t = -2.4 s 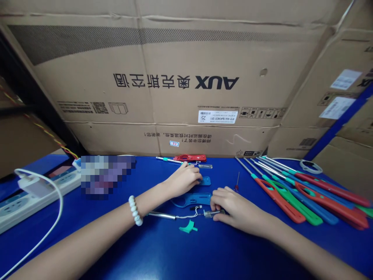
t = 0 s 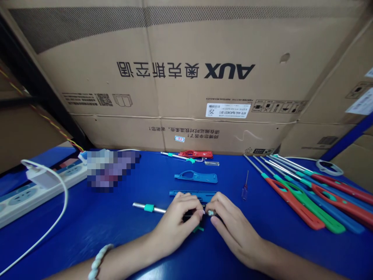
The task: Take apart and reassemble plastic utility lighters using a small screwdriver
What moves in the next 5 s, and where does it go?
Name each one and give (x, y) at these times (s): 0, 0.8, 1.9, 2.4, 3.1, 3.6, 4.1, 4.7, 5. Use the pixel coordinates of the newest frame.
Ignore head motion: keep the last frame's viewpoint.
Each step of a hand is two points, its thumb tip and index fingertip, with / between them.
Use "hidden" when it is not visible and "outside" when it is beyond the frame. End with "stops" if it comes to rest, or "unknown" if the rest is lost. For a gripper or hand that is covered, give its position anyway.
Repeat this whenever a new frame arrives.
clear fuel canister: (212, 213) (209, 218) (210, 225) (211, 221) (220, 198) (217, 197) (219, 198) (222, 196) (223, 198)
left hand: (204, 208)/(198, 223) (204, 212)/(197, 227) (202, 222)/(199, 236) (206, 217)/(199, 232) (192, 206)/(205, 209) (189, 192)/(192, 196) (194, 208)/(197, 213) (201, 205)/(199, 207) (200, 204)/(198, 207)
right hand: (212, 216)/(207, 220) (209, 219)/(205, 226) (210, 224)/(211, 234) (210, 221)/(210, 231) (217, 200)/(216, 204) (217, 199)/(213, 202) (216, 199)/(216, 204) stops

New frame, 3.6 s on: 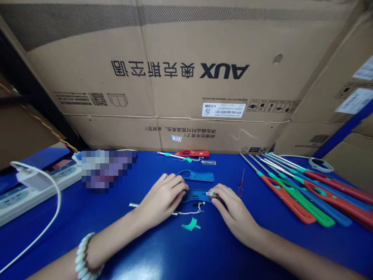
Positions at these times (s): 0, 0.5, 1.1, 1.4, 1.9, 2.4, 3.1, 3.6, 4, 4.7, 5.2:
clear fuel canister: (213, 195) (215, 196) (218, 194) (219, 196) (219, 196) (219, 197) (219, 197) (210, 197) (211, 203) (209, 206) (208, 207)
metal nozzle tube with green collar and wires: (135, 205) (135, 205) (135, 205) (135, 205) (148, 211) (148, 212) (147, 212) (148, 211) stops
black piezo igniter: (199, 204) (199, 204) (199, 204) (199, 204) (202, 203) (203, 214) (202, 215) stops
left hand: (185, 191)/(189, 195) (190, 207)/(194, 211) (197, 204)/(196, 205) (197, 203)/(194, 205) (195, 204)/(197, 206) (199, 212)/(198, 213) (200, 207)/(197, 210) (196, 197)/(200, 202) (197, 197)/(197, 205) (198, 200)/(197, 208) (197, 203)/(195, 211)
right hand: (213, 197)/(209, 200) (213, 197)/(212, 203) (214, 196)/(214, 202) (214, 196)/(214, 202) (214, 196)/(214, 202) (214, 196)/(214, 201) (213, 197)/(213, 202) (213, 199)/(203, 194) (210, 205)/(205, 206) stops

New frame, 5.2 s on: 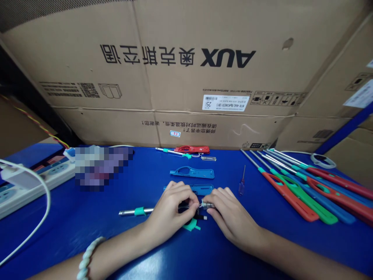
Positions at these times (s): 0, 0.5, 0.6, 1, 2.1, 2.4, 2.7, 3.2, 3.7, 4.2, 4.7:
clear fuel canister: (209, 205) (208, 205) (208, 206) (208, 207) (207, 206) (207, 207) (210, 205) (213, 198) (211, 198) (210, 201) (208, 203)
metal nozzle tube with green collar and wires: (145, 211) (145, 211) (145, 211) (146, 210) (159, 209) (167, 210) (171, 214) (176, 211) (174, 207) stops
blue lighter casing half: (198, 190) (198, 190) (198, 190) (198, 190) (198, 190) (198, 190) (193, 200) (197, 206) stops
black piezo igniter: (200, 217) (201, 217) (201, 217) (202, 220) (197, 220) (197, 221) (201, 226) (208, 227) (201, 224) stops
left hand: (197, 202)/(195, 211) (198, 202)/(196, 212) (197, 202)/(196, 212) (200, 202)/(198, 213) (173, 205)/(176, 207) (164, 211)/(172, 212) (167, 212)/(175, 218) (172, 210)/(182, 215) (170, 206)/(179, 211) (170, 206)/(177, 211) (171, 204)/(175, 209)
right hand: (209, 207)/(203, 206) (209, 207)/(203, 207) (209, 207)/(203, 208) (209, 208)/(204, 210) (209, 209)/(202, 209) (210, 209)/(202, 209) (211, 208)/(205, 208) (213, 201)/(207, 199) (210, 199)/(208, 200) (213, 201)/(208, 203) (212, 204)/(208, 208)

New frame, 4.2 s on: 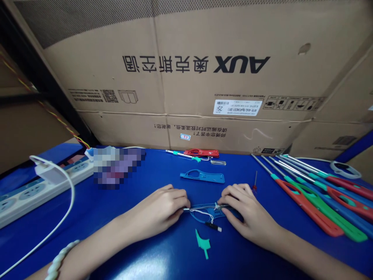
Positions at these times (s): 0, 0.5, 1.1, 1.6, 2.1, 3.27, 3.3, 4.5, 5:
metal nozzle tube with green collar and wires: (185, 209) (184, 208) (142, 202) (146, 203) (161, 205) (183, 206) (184, 206) (185, 206) (142, 203)
left hand: (182, 208)/(189, 213) (182, 206)/(186, 212) (183, 206)/(185, 212) (187, 211)/(195, 205) (195, 222)/(204, 209) (182, 201)/(190, 204) (182, 202)/(190, 205) (184, 202)/(186, 210) (183, 203)/(189, 209)
right hand: (224, 206)/(219, 208) (224, 208)/(219, 213) (221, 219)/(212, 212) (218, 222)/(208, 213) (217, 222)/(209, 212) (226, 212)/(209, 209) stops

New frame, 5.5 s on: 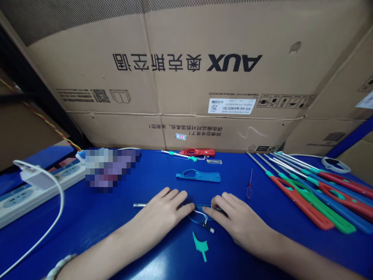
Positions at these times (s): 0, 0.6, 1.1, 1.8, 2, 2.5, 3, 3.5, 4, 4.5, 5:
metal nozzle tube with green collar and wires: (142, 205) (148, 205) (151, 205) (153, 205) (153, 206) (153, 205) (152, 206) (153, 208) (150, 216) (146, 219) (152, 220)
blue lighter casing half: (199, 213) (200, 212) (198, 212) (201, 214) (203, 214) (204, 214) (204, 215) (203, 216) (203, 216) (203, 220) (210, 225)
black piezo igniter: (207, 227) (207, 227) (207, 227) (207, 227) (207, 227) (207, 227) (206, 231) (208, 217) (209, 219) stops
left hand: (181, 209)/(193, 206) (173, 208)/(193, 206) (175, 208)/(193, 207) (172, 212)/(196, 209) (174, 210)/(197, 210) (174, 210)/(197, 211) (177, 210)/(197, 213) (174, 215)/(195, 219) (174, 222)/(199, 217) (177, 221)/(200, 218) (197, 245)/(209, 247)
right hand: (219, 213)/(205, 210) (217, 212)/(205, 208) (215, 212)/(199, 208) (224, 213)/(198, 210) (222, 211)/(202, 211) (218, 211)/(219, 215) (212, 233)/(216, 230) (217, 216)/(217, 223) (218, 216)/(216, 220) stops

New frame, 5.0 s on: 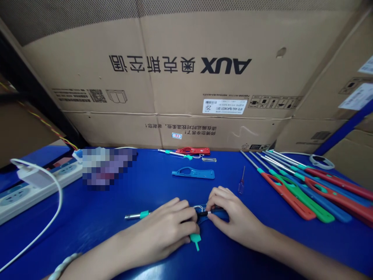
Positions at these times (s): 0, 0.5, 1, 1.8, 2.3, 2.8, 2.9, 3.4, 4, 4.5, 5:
metal nozzle tube with green collar and wires: (147, 214) (150, 214) (129, 217) stops
green plastic trigger: (196, 239) (196, 240) (199, 256) (195, 229) (194, 215) (197, 213) (198, 213) (197, 210) (197, 211) (198, 214) (200, 213)
left hand: (190, 236)/(201, 237) (189, 230)/(207, 233) (195, 251)/(188, 260) (197, 249)/(201, 248) (194, 211)/(195, 214) (197, 209)/(200, 213) (198, 209)/(201, 213) (194, 206)/(205, 208) (194, 207)/(203, 210) (191, 211)/(203, 213) (192, 226)/(199, 218)

